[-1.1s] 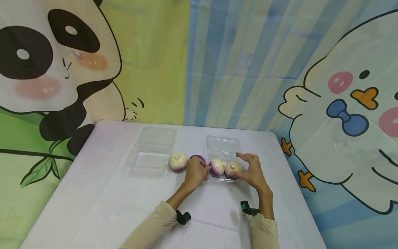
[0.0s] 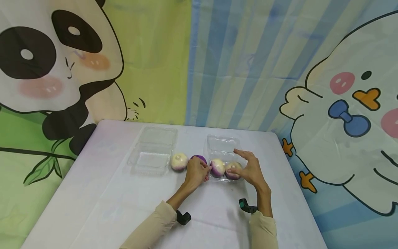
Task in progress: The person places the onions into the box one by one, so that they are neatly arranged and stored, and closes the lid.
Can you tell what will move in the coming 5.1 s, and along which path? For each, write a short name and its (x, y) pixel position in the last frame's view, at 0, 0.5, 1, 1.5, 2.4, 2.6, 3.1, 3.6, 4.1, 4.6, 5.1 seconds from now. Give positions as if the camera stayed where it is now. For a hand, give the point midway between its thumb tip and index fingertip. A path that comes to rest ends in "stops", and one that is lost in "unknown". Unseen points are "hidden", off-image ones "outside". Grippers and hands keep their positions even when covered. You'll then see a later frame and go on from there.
clear plastic clamshell box: (225, 160) (225, 160) (225, 160) (224, 160) (224, 159) (224, 159) (225, 159) (226, 159) (228, 160) (228, 167) (228, 167)
left hand: (209, 169) (209, 169) (208, 169) (208, 168) (199, 162) (201, 166) (206, 171) (207, 173) (207, 170) (209, 170) (211, 175)
right hand: (230, 161) (228, 160) (227, 160) (226, 160) (226, 156) (236, 147) (243, 144) (244, 141) (252, 143) (246, 159) (246, 163)

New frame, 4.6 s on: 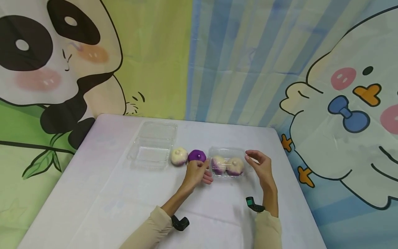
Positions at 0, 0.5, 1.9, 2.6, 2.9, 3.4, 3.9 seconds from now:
white onion with purple base: (234, 167) (234, 167) (234, 167) (234, 167) (234, 167) (237, 166) (242, 164)
white onion with purple base: (218, 165) (218, 165) (218, 165) (218, 165) (218, 165) (220, 163) (226, 159)
left hand: (208, 165) (210, 170) (211, 174) stops
right hand: (245, 155) (245, 158) (249, 175) (249, 175) (249, 175) (249, 174) (253, 172)

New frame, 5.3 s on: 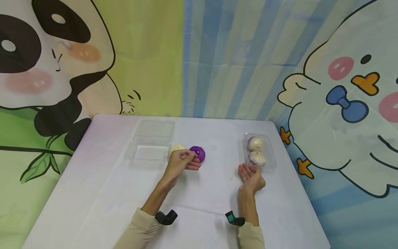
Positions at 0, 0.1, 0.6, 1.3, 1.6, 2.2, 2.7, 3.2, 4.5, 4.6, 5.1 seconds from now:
left hand: (194, 156) (189, 154) (147, 140) (119, 139) (121, 142) (128, 145) stops
right hand: (252, 167) (253, 168) (245, 165) (236, 156) (230, 152) (220, 148) (209, 149) (200, 151) (194, 155) stops

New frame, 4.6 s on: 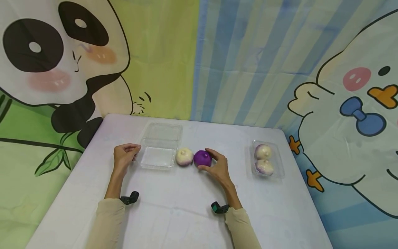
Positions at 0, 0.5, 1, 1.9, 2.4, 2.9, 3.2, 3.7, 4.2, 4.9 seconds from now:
purple onion: (203, 159) (203, 159) (203, 158) (202, 157) (200, 157) (198, 157) (196, 157) (195, 157) (193, 155) (191, 154)
right hand: (200, 159) (200, 159) (200, 158) (199, 157) (197, 157) (195, 157) (193, 157) (192, 157) (189, 155) (188, 154)

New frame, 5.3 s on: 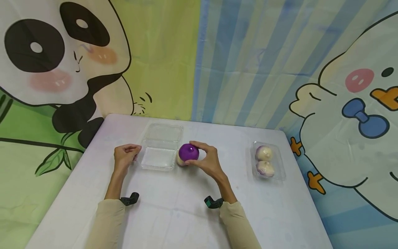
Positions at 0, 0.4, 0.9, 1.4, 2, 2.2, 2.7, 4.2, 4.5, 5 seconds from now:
purple onion: (188, 153) (186, 152) (181, 152) (176, 151) (168, 153) (167, 153) (165, 155) (164, 159) stops
right hand: (185, 153) (182, 153) (178, 152) (172, 152) (164, 153) (163, 153) (160, 155) (160, 159) stops

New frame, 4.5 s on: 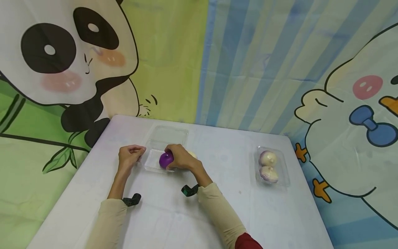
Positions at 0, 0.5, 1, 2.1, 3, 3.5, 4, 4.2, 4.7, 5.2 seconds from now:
right hand: (163, 160) (163, 160) (162, 159) (164, 154) (177, 150) (184, 149) (186, 155) (186, 156) (187, 159) (186, 161)

